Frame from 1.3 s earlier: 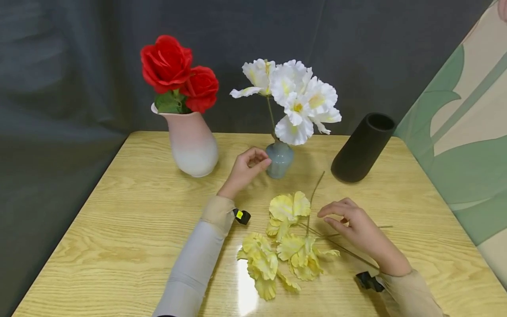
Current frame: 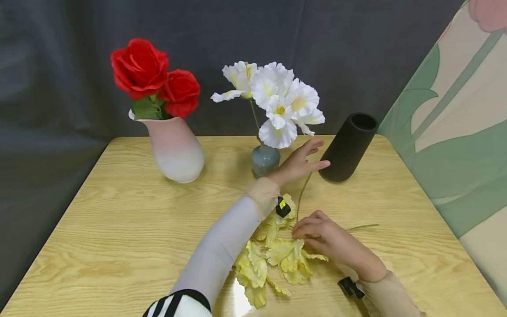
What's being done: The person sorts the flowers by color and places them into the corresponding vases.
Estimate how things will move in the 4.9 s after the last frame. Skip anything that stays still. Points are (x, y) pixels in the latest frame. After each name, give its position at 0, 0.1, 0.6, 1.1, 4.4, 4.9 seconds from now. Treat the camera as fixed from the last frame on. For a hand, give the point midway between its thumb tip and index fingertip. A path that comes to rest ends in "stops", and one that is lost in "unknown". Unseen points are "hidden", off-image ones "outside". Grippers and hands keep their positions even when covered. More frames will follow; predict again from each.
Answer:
left hand: (332, 151) (337, 149) (341, 146) (348, 144) stops

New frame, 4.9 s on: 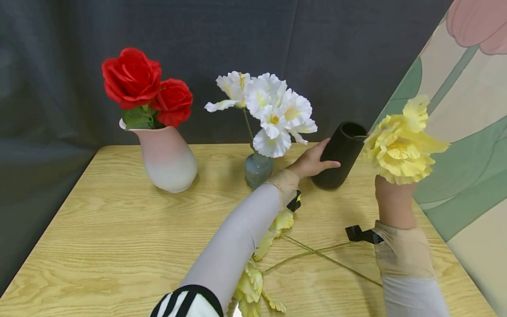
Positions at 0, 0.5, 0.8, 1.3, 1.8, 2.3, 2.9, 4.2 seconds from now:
yellow artificial flower: hidden (388, 136) (381, 132) (373, 133) (377, 130) stops
yellow artificial flower: (251, 290) (251, 290) (251, 290) (251, 290) (251, 290) (251, 290) (251, 290) (261, 284)

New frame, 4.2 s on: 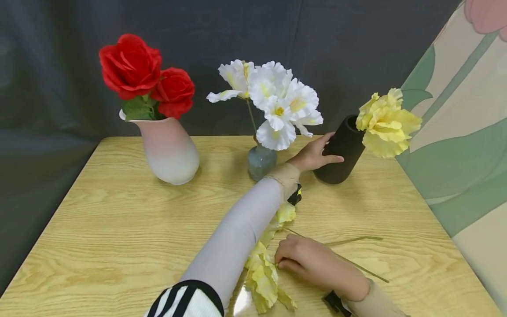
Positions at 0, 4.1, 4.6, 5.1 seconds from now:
yellow artificial flower: (263, 277) hidden hidden (397, 123)

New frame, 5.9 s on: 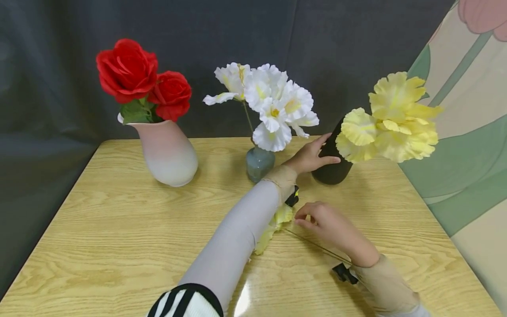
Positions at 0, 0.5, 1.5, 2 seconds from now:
yellow artificial flower: (276, 222) (276, 222) (276, 232) hidden
right hand: (302, 221) (288, 231) (298, 232) unknown

